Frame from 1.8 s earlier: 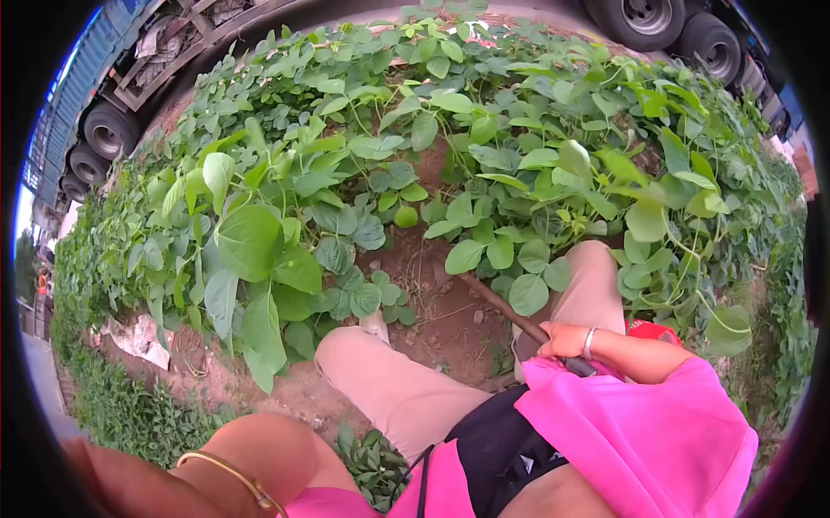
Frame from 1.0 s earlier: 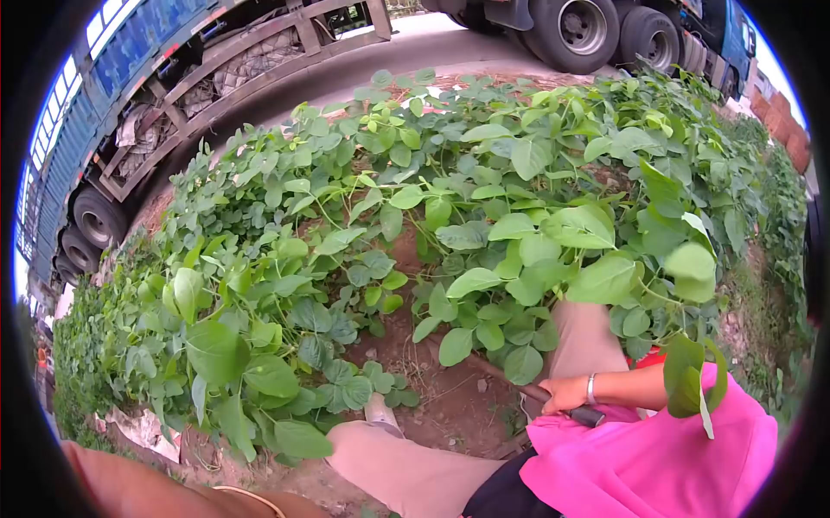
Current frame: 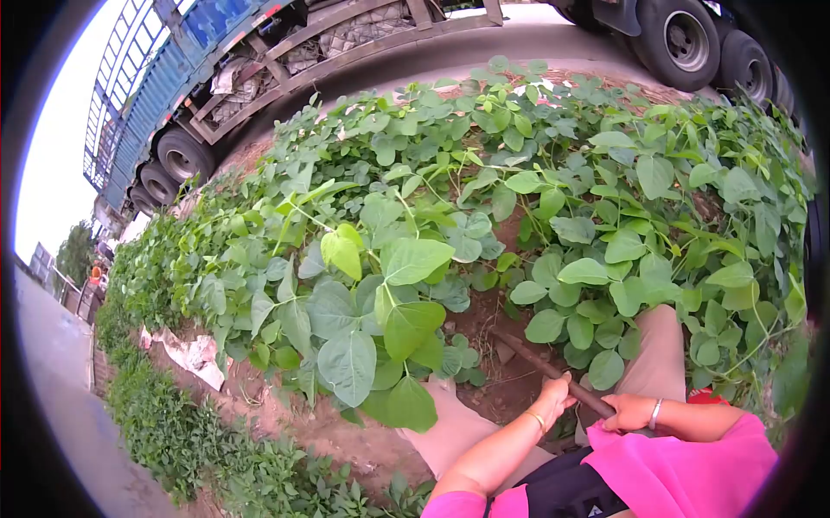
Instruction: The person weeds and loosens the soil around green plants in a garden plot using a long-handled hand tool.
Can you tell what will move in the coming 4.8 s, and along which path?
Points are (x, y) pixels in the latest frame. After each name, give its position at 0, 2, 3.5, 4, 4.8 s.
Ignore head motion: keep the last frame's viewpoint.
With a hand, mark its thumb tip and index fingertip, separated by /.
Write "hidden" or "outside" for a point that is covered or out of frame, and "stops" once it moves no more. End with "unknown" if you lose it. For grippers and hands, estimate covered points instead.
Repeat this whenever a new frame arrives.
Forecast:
long-handled hoe with brown shaft: (547, 369) (556, 356) (560, 355) (562, 359) (565, 349)
left hand: (569, 371)/(573, 379) (564, 361)/(572, 367) (554, 342)/(563, 348) (563, 350)/(569, 358) (565, 341)/(572, 348)
right hand: (603, 430)/(602, 415) (614, 428)/(603, 417) (611, 414)/(600, 402) (615, 424)/(605, 407) (619, 421)/(609, 397)

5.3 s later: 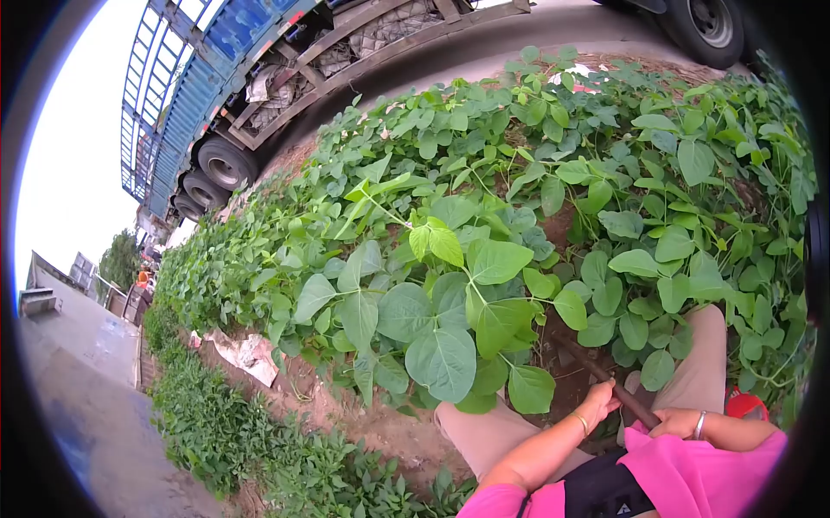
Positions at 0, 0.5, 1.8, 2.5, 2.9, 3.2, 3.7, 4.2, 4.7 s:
long-handled hoe with brown shaft: (603, 376) (606, 349) (604, 349) (608, 344) (599, 375) (610, 347) (591, 371) (606, 367) (607, 333)
left hand: (614, 378)/(618, 384) (608, 348)/(610, 350) (604, 344)/(617, 353) (619, 348)/(622, 354) (615, 374)/(619, 383) (610, 342)/(611, 346) (595, 359)/(600, 365) (621, 370)/(632, 378) (616, 341)/(622, 346)
right hand: (649, 443)/(646, 435) (657, 428)/(653, 413) (663, 424)/(650, 409) (659, 427)/(649, 408) (634, 430)/(632, 421) (643, 416)/(636, 394) (620, 419)/(620, 409) (652, 430)/(646, 418) (652, 415)/(647, 395)

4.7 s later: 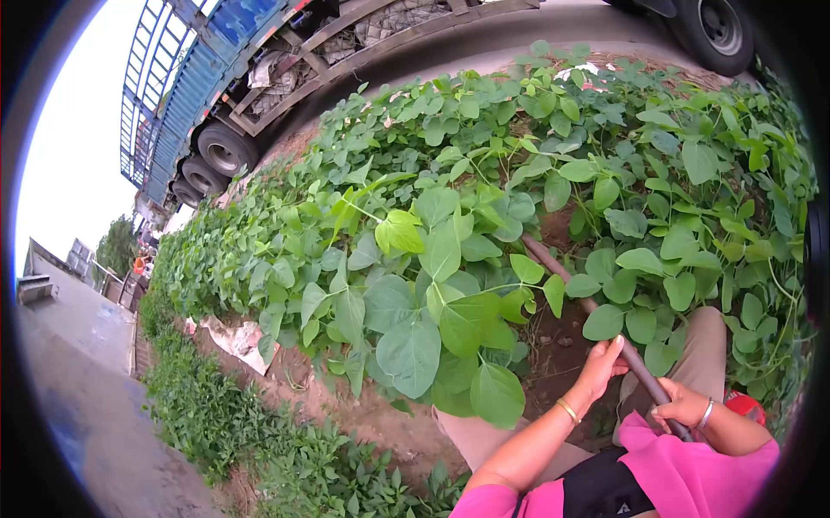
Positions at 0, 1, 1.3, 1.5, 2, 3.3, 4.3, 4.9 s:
long-handled hoe with brown shaft: (611, 330) (617, 367) (613, 362) (613, 336) (612, 375) (610, 346) (600, 368) (605, 354)
left hand: (619, 339)/(625, 344) (616, 361)/(625, 367) (611, 353)/(618, 360) (617, 333)/(624, 340) (612, 368)/(619, 377) (621, 346)/(624, 355) (611, 364)/(617, 372) (611, 350)/(617, 357)
right hand: (653, 414)/(648, 394) (646, 420)/(642, 408) (638, 410)/(634, 398) (654, 407)/(644, 386) (639, 414)/(640, 408) (646, 420)/(639, 401) (628, 424)/(626, 412) (636, 413)/(628, 395)

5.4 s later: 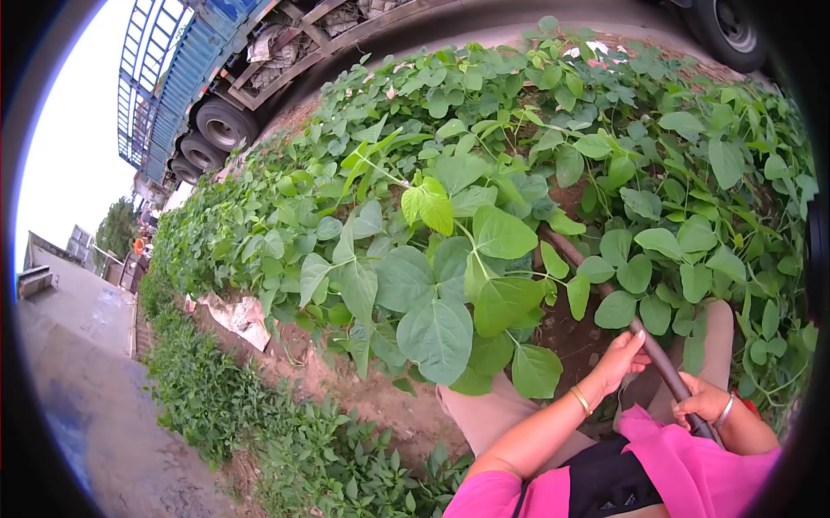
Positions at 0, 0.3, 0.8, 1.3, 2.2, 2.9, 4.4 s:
long-handled hoe with brown shaft: (626, 319) (608, 354) (616, 309) (620, 326) (628, 319) (618, 319) (623, 298)
left hand: (640, 332)/(646, 341) (621, 352)/(627, 364) (632, 323)/(635, 331) (630, 333)/(633, 345) (634, 321)/(636, 330) (631, 328)/(632, 335) (640, 331)/(646, 336)
right hand: (677, 413)/(669, 389) (638, 414)/(636, 402) (662, 402)/(658, 395) (659, 406)/(652, 388) (674, 410)/(666, 387) (663, 413)/(654, 383) (665, 417)/(658, 384)

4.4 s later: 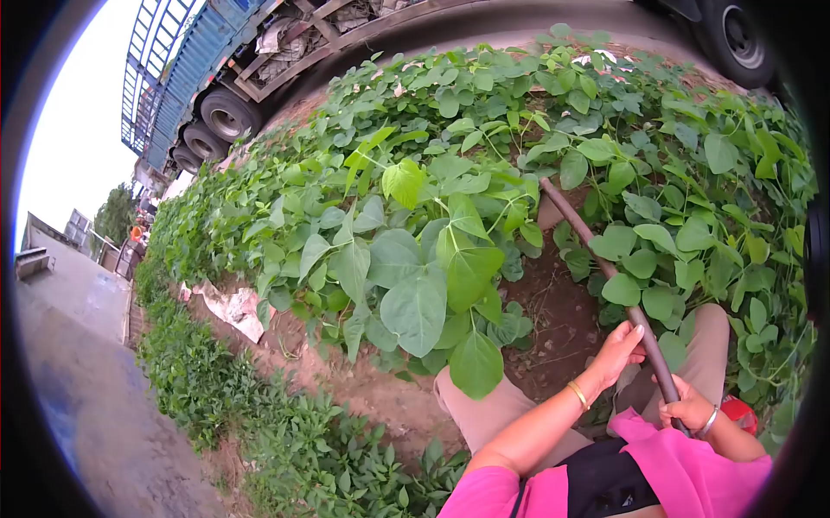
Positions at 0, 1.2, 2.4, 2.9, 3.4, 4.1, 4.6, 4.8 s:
long-handled hoe with brown shaft: (624, 295) (605, 330) (629, 360) (612, 350) (603, 357) (600, 348) (609, 314) (597, 346)
left hand: (639, 327)/(645, 333) (611, 329)/(617, 335) (642, 370)/(645, 379) (629, 354)/(629, 367) (617, 355)/(620, 364) (611, 345)/(616, 354) (615, 314)/(620, 320) (598, 336)/(605, 344)
right hand: (664, 412)/(657, 380) (638, 393)/(629, 374) (662, 422)/(652, 408) (642, 407)/(633, 393) (629, 415)/(624, 403) (646, 408)/(636, 399) (655, 394)/(642, 380) (629, 400)/(619, 393)

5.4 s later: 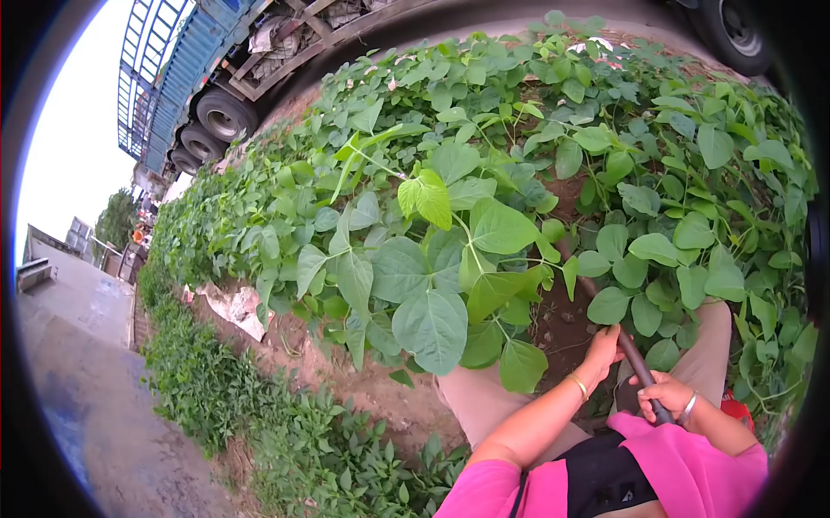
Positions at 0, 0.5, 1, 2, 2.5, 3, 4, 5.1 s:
long-handled hoe with brown shaft: (611, 320) (625, 294) (611, 317) (603, 309) (618, 308) (609, 339) (587, 311) (596, 328)
left hand: (619, 323)/(626, 332) (634, 319)/(639, 323) (623, 327)/(627, 335) (619, 318)/(621, 328) (622, 308)/(622, 316) (609, 333)/(612, 342) (589, 308)/(595, 316) (608, 329)/(614, 339)
right hand: (642, 395)/(635, 383) (656, 387)/(647, 371) (642, 382)/(635, 372) (658, 398)/(650, 386) (649, 397)/(643, 381) (635, 401)/(630, 394) (635, 387)/(624, 375) (641, 399)/(637, 389)

